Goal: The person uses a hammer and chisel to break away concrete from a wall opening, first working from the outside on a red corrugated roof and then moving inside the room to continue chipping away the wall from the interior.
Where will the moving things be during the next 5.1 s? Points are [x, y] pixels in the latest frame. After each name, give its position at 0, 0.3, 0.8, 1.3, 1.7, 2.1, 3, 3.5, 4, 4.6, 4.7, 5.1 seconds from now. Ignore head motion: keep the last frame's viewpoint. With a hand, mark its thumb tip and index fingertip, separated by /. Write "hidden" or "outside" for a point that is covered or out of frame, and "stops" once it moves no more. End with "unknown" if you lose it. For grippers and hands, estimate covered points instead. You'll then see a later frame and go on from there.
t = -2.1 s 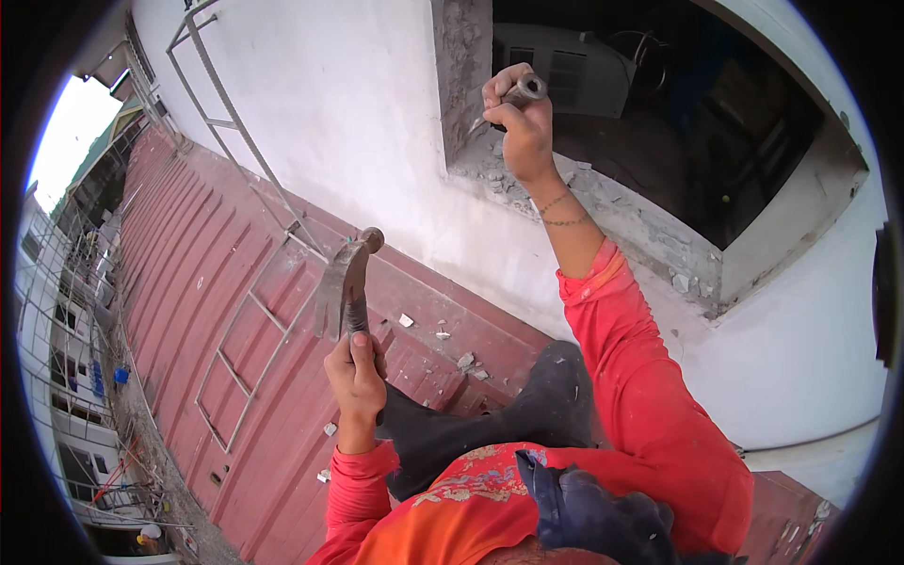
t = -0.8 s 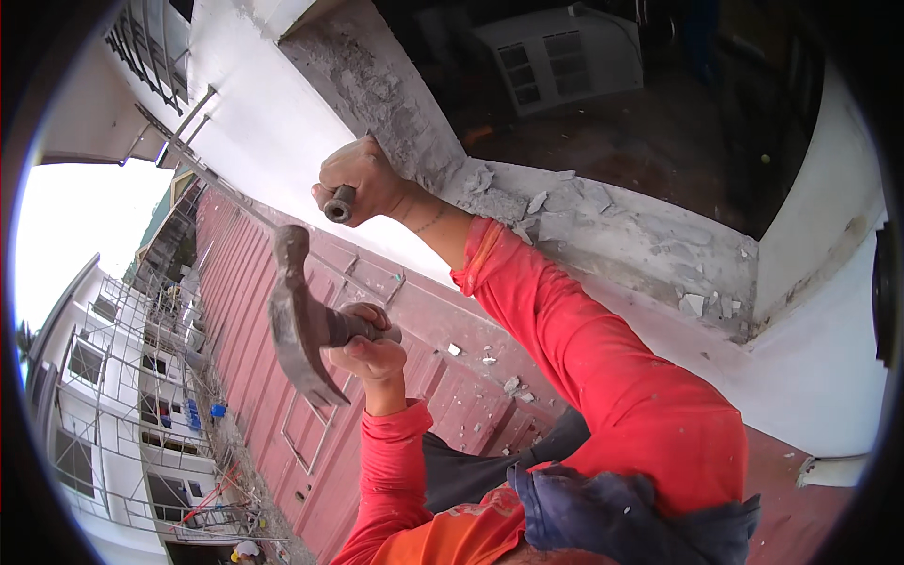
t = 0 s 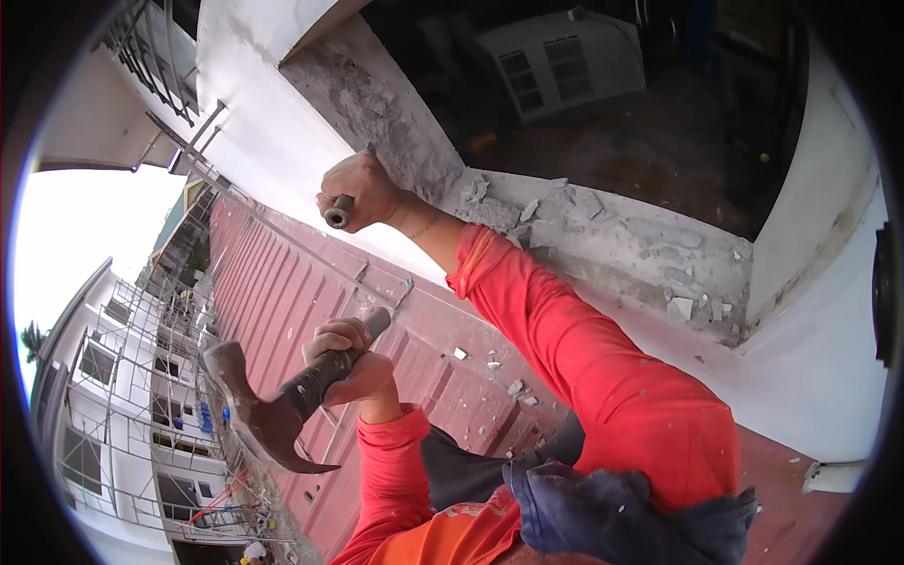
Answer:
claw hammer with black handle: [299, 393] [306, 389] [295, 339] [346, 278] [328, 288] [301, 367] [274, 346] [279, 303] [277, 368] [308, 385] [298, 372] [229, 365]
steel chisel: [347, 198] [353, 191] [336, 206] [360, 179] [354, 183] [348, 183] [312, 186] [321, 199] [325, 178] [287, 181] [265, 158] [277, 139]
left hand: [320, 362]/[352, 318] [334, 383]/[362, 326] [307, 366]/[348, 337] [369, 312]/[376, 303] [355, 324]/[369, 308] [339, 381]/[358, 324] [295, 378]/[328, 337] [290, 339]/[331, 305] [303, 366]/[345, 316] [315, 409]/[347, 382] [308, 399]/[343, 373] [259, 374]/[291, 304]
right hand: [324, 204]/[337, 203] [326, 199]/[342, 198] [315, 214]/[331, 213] [329, 191]/[353, 190] [328, 192]/[342, 191] [325, 190]/[339, 189] [291, 202]/[304, 198] [295, 209]/[305, 205] [309, 183]/[318, 184] [259, 182]/[293, 177] [246, 161]/[281, 155] [254, 143]/[285, 141]

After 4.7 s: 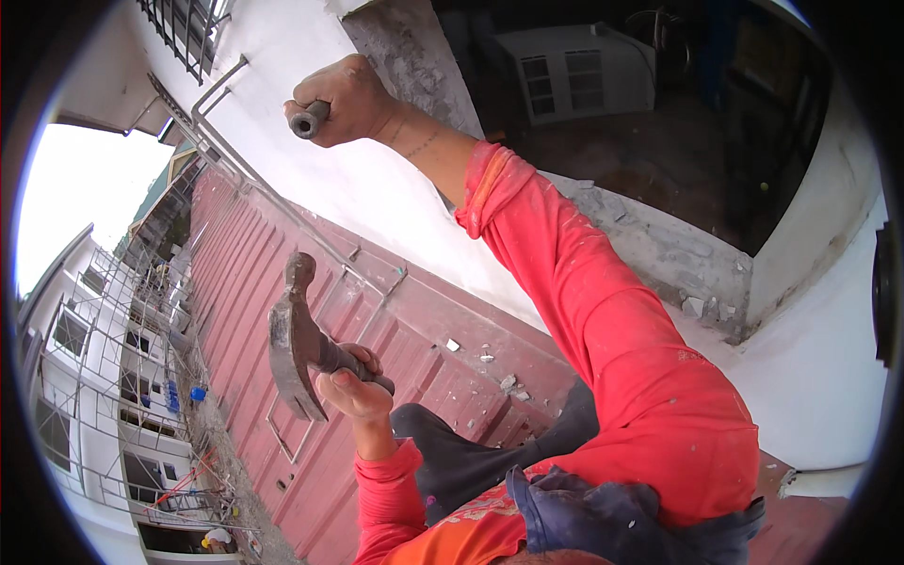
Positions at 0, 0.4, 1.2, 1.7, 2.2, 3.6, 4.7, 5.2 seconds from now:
claw hammer with black handle: [319, 349] [258, 333] [326, 237] [437, 374] [421, 363] [429, 369] stops
steel chisel: [319, 110] [337, 93] [395, 93] [447, 401] [432, 367] [442, 378] stops
broken concrete chips: [593, 201] [593, 201] [593, 201] [593, 201] [593, 201] [465, 182] hidden [443, 195]
left hand: [335, 379]/[364, 354] [300, 344]/[331, 270] [336, 243]/[369, 274] [437, 353]/[447, 358] [425, 347]/[429, 350] [434, 356]/[437, 360] stops
right hand: [297, 109]/[336, 111] [311, 92]/[344, 96] [359, 100]/[380, 111] [435, 410]/[422, 385] [660, 256]/[708, 238] [498, 181]/[512, 144] [479, 241]/[458, 216] [505, 190]/[497, 171]

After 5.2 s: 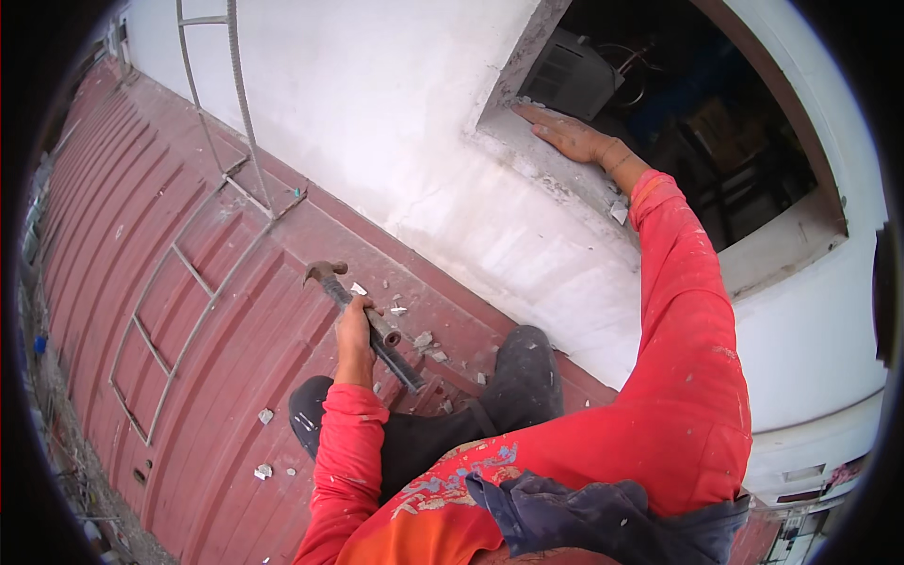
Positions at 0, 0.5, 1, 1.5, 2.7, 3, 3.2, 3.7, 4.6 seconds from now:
claw hammer with black handle: [359, 316] [359, 315] [361, 316] [362, 314] [365, 316] [364, 325] [346, 359] [313, 504] outside
steel chisel: [379, 325] [378, 325] [372, 323] [374, 316] [384, 319] [379, 334] [366, 377] [341, 513] outside
broken concrete chips: [528, 103] [614, 177] [584, 144] [538, 83] hidden hidden hidden hidden hidden
left hand: [366, 299]/[372, 303] [368, 299]/[373, 303] [368, 297]/[370, 300] [367, 293]/[370, 296] [369, 295]/[377, 299] [366, 306]/[371, 310] [352, 340]/[359, 348] [314, 482]/[327, 489] outside
right hand: [534, 130]/[518, 110] [593, 187]/[630, 165] [536, 143]/[587, 135] [543, 80]/[547, 89] [556, 105]/[570, 107] [545, 177]/[568, 150] [537, 252]/[549, 220] unknown

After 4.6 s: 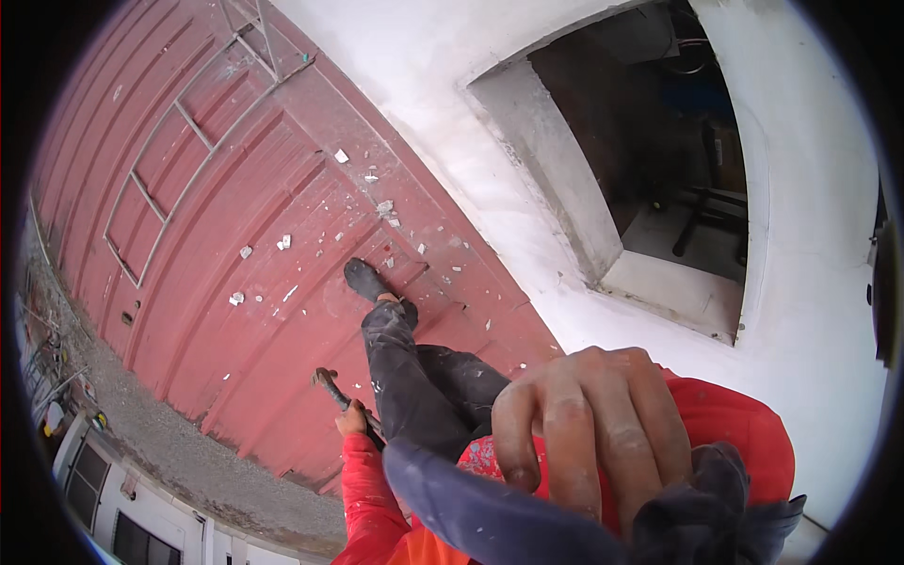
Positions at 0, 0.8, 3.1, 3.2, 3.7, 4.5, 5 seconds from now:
claw hammer with black handle: [347, 407] [312, 377] [418, 171] [461, 152] [595, 132] [675, 112] [671, 97]
steel chisel: [370, 421] [331, 397] [424, 218] [462, 194] [603, 140] [680, 123] hidden
left hand: [358, 401]/[364, 408] [322, 370]/[325, 376] [430, 230]/[422, 225] [471, 205]/[461, 209] [608, 108]/[592, 114] [626, 108]/[621, 103] [620, 119]/[624, 118]
right hand: [666, 471]/[635, 498] [524, 93]/[531, 74] unknown

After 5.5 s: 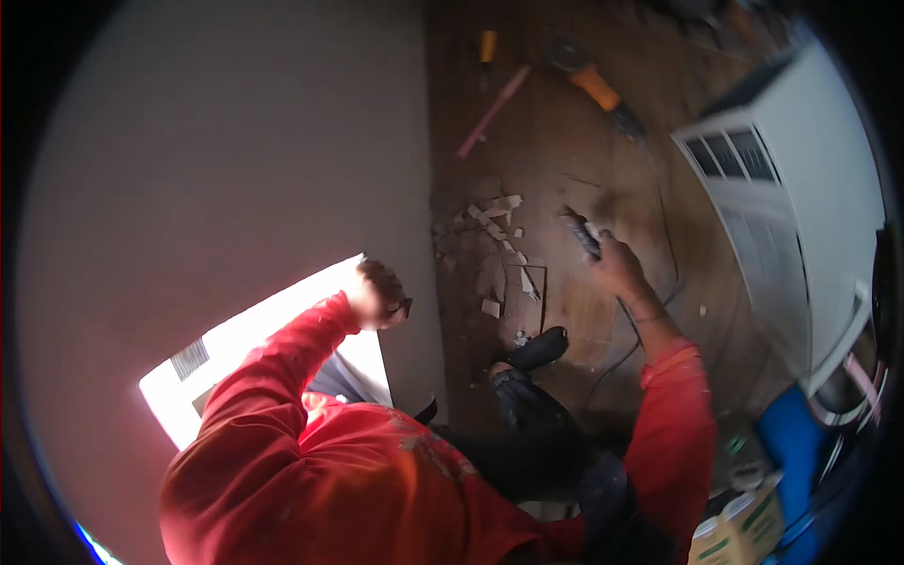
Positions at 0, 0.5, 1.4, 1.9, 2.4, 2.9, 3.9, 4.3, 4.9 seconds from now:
claw hammer with black handle: [597, 251] [639, 214] [633, 212] [639, 189] [575, 165] [427, 279] [506, 337] [487, 331] [471, 323]
steel chisel: hidden hidden hidden hidden hidden [441, 274] [511, 160] [423, 275] [403, 265]
left hand: [399, 301]/[388, 305] [406, 312]/[390, 311] [407, 305]/[392, 307] [391, 306]/[376, 297] [393, 279]/[363, 271] [498, 255]/[478, 236] [510, 321]/[519, 324] [500, 317]/[468, 319] [472, 303]/[460, 307]
right hand: [589, 255]/[599, 241] [613, 187]/[628, 200] [609, 193]/[618, 199] [612, 184]/[625, 190] [530, 168]/[550, 171] [436, 291]/[411, 289] [514, 168]/[504, 168] [433, 302]/[423, 287] [415, 286]/[410, 274]

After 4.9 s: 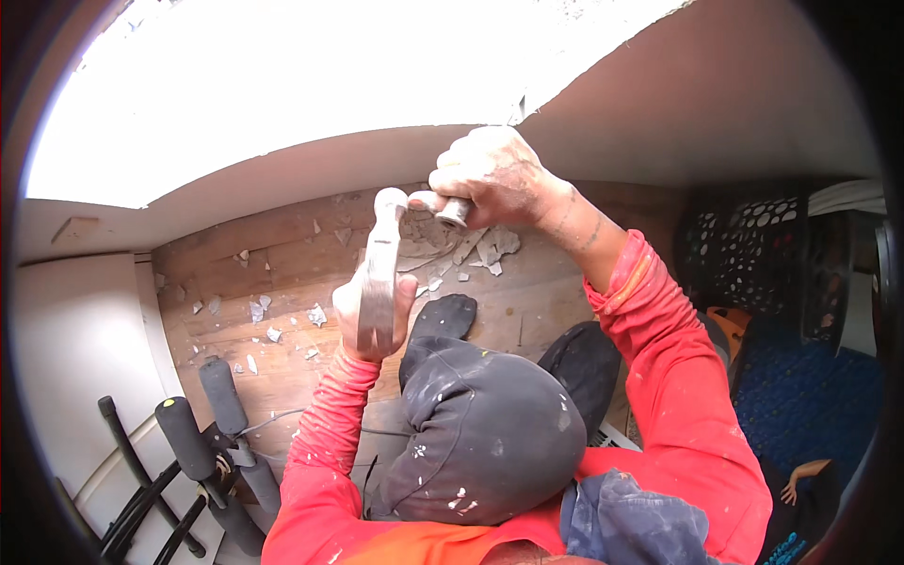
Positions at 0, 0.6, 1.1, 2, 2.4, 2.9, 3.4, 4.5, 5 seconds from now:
claw hammer with black handle: [379, 282] [403, 350] [392, 287] [369, 255] [346, 274] [327, 334] [322, 312] [318, 332] [339, 292]
steel chisel: [473, 184] [477, 172] [472, 176] [456, 155] [456, 158] [468, 148] [450, 154] [438, 157] [438, 156]
left hand: [410, 278]/[395, 260] [430, 325]/[425, 315] [394, 318]/[422, 282] [387, 312]/[412, 256] [335, 317]/[389, 265] [319, 403]/[376, 304] [300, 379]/[373, 289] [298, 384]/[361, 303] [321, 335]/[384, 272]
right hand: [433, 198]/[461, 194] [435, 161]/[467, 180] [437, 170]/[450, 180] [426, 160]/[430, 158] [429, 155]/[435, 162] [444, 153]/[451, 154] [425, 158]/[426, 157] [415, 164]/[415, 166] [415, 162]/[413, 159]

